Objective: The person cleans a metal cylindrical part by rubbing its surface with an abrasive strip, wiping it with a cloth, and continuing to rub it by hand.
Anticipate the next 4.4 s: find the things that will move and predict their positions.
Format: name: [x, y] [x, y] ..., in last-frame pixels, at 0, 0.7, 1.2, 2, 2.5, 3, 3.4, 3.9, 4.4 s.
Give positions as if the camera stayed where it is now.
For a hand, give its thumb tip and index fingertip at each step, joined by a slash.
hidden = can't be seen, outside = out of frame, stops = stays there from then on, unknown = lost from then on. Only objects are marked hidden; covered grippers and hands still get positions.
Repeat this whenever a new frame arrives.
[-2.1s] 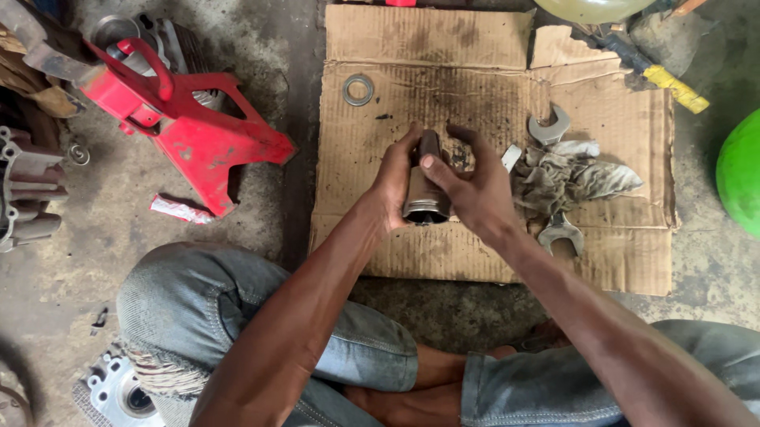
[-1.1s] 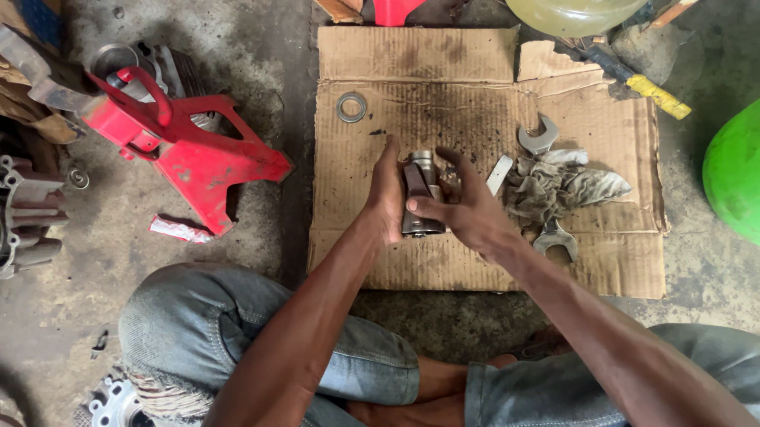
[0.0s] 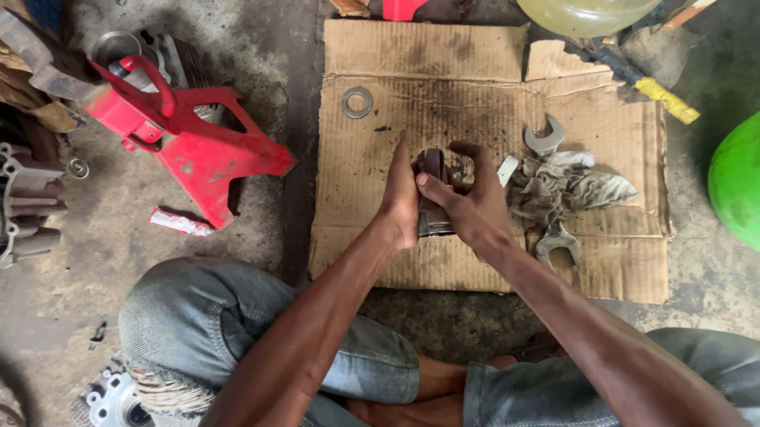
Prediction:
metal cylindrical part: [435, 199] [427, 199] [427, 199] [428, 198] [420, 196] [424, 191] [410, 173] [414, 180] [416, 185]
dark brown abrasive strip: [432, 165] [426, 170] [430, 165] [432, 170] [429, 179] [436, 165] [462, 155] [436, 170] [420, 176]
left hand: [399, 137]/[446, 167] [401, 133]/[442, 173] [391, 134]/[442, 179] [394, 126]/[442, 175] [395, 121]/[443, 167] [401, 121]/[448, 169] [383, 109]/[415, 145] [408, 122]/[412, 143] [416, 132]/[413, 150]
right hand: [422, 181]/[452, 145] [419, 182]/[451, 156] [416, 190]/[444, 157] [420, 198]/[448, 156] [413, 204]/[443, 159] [426, 191]/[449, 145] [468, 157]/[466, 149] [447, 180]/[441, 166] [436, 187]/[435, 176]

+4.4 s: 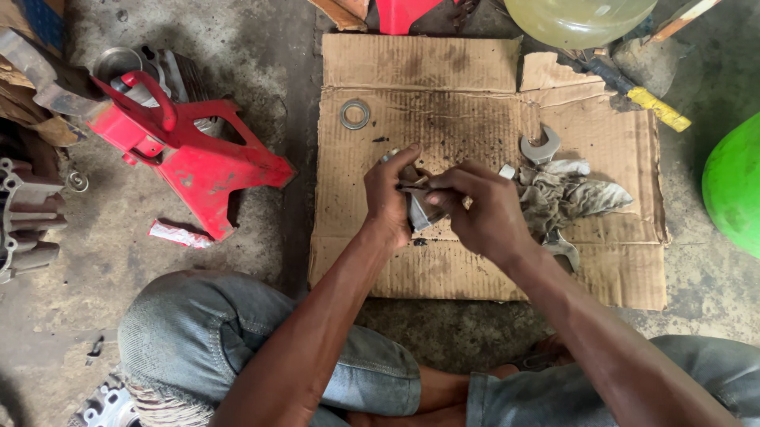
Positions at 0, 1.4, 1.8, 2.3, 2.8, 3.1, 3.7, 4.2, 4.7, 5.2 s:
metal cylindrical part: [416, 197] [422, 195] [422, 202] [407, 193] [418, 199] [419, 204] [427, 209] [423, 205] stops
dark brown abrasive strip: [419, 187] [440, 202] [447, 182] [456, 159] hidden hidden hidden hidden hidden [439, 192]
left hand: [414, 146]/[412, 163] [415, 145]/[422, 155] [414, 146]/[416, 158] [400, 149]/[404, 158] [411, 153]/[414, 166] [413, 155]/[414, 171] [421, 164]/[417, 173] [425, 161]/[418, 177] [418, 147]/[426, 173] [418, 150]/[418, 173]
right hand: [435, 198]/[434, 187] [462, 204]/[428, 204] [449, 213]/[428, 215] [483, 166]/[464, 154] [431, 199]/[423, 185] [450, 206]/[423, 202] [450, 187]/[427, 189] [450, 188]/[428, 201] [439, 197]/[423, 202] [461, 182]/[432, 193]

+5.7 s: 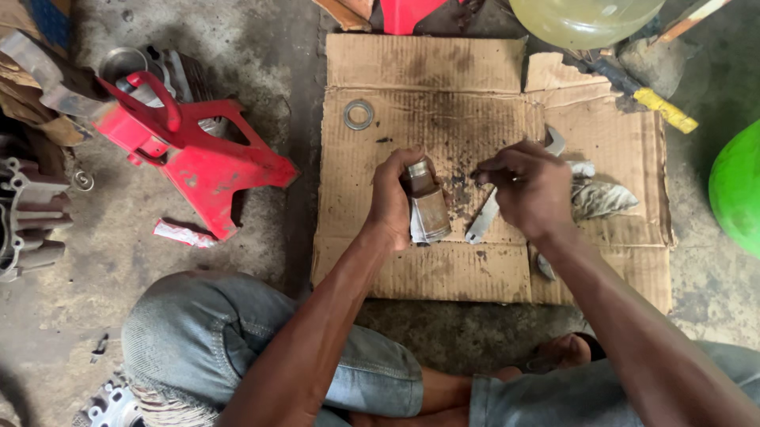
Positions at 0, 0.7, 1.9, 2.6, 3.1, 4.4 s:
metal cylindrical part: [425, 202] [397, 179] [467, 236] [455, 219] [422, 192] [415, 191]
dark brown abrasive strip: [481, 177] [461, 229] [461, 229] [461, 229] [461, 229] [473, 160]
dirty grey cloth: [597, 196] [595, 197] [475, 181] [486, 189] [510, 171] [612, 218]
left hand: [415, 154]/[425, 172] [374, 128]/[389, 148] [450, 159]/[473, 166] [471, 161]/[495, 184] [448, 170]/[435, 163] [414, 137]/[412, 151]
right hand: [486, 166]/[476, 170] [529, 205]/[560, 155] [490, 142]/[506, 131] [485, 145]/[500, 132] [541, 135]/[563, 133] [466, 168]/[464, 157]

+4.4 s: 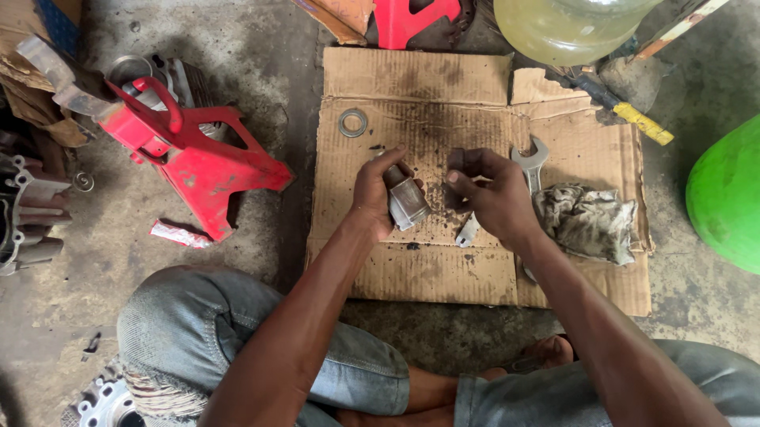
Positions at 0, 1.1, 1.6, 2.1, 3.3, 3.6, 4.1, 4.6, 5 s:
metal cylindrical part: [404, 196] [413, 206] [411, 207] [410, 209] [396, 209] [391, 188] [393, 185] [394, 192] [397, 191]
dark brown abrasive strip: [457, 166] hidden hidden hidden [415, 204] [422, 201] [403, 186] [405, 188] [402, 183]
left hand: [403, 145]/[402, 159] [403, 170]/[402, 180] [406, 168]/[401, 182] [406, 166]/[412, 172] [402, 156]/[399, 174] [383, 168]/[368, 145] [403, 226]/[380, 144] [398, 228]/[388, 156] [403, 228]/[392, 159]
right hand: [452, 175]/[450, 164] [427, 241]/[431, 164] [432, 243]/[436, 170] [431, 243]/[426, 168] [402, 216]/[416, 200] [404, 203]/[421, 201] [401, 191]/[418, 196] [398, 184]/[409, 192] [395, 181]/[408, 181]

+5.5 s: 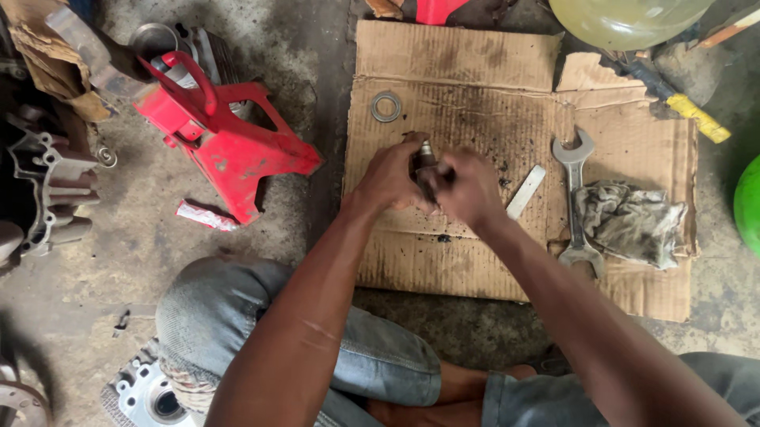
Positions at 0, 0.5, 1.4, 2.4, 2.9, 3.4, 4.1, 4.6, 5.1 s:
left hand: [429, 214]/[425, 138] [431, 211]/[425, 139] [430, 212]/[427, 157] [429, 216]/[419, 135] [424, 212]/[417, 136] [427, 213]/[419, 142] [427, 215]/[419, 160] [431, 215]/[422, 133] [427, 213]/[418, 136]
right hand: [430, 172]/[444, 175] [429, 172]/[446, 174] [429, 175]/[451, 178] [440, 176]/[460, 209] [426, 183]/[454, 208] [431, 187]/[457, 216] [419, 190]/[450, 206] [420, 197]/[459, 211] [430, 188]/[456, 212]

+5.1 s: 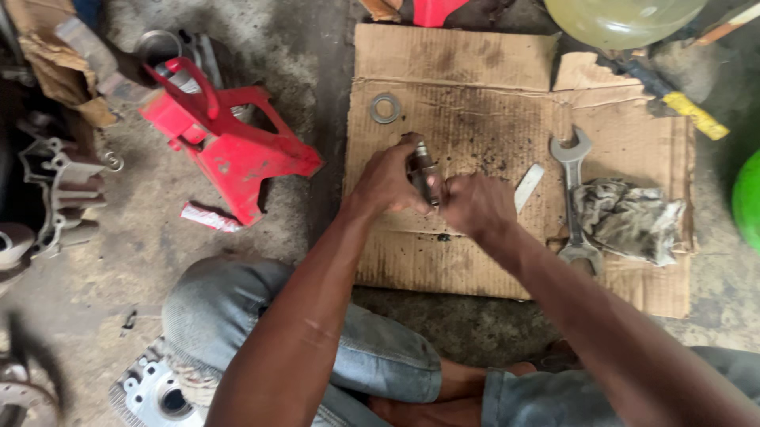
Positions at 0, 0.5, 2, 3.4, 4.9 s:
metal cylindrical part: [426, 176] [430, 190] [426, 196] [424, 193] [428, 182]
left hand: [426, 213]/[416, 136] [418, 226]/[429, 142] [417, 234]/[425, 162] [419, 236]/[421, 165] [417, 231]/[430, 156]
right hand: [429, 188]/[456, 212] [468, 165]/[481, 186] [449, 232]/[412, 178] [447, 214]/[409, 178] [431, 211]/[413, 182]

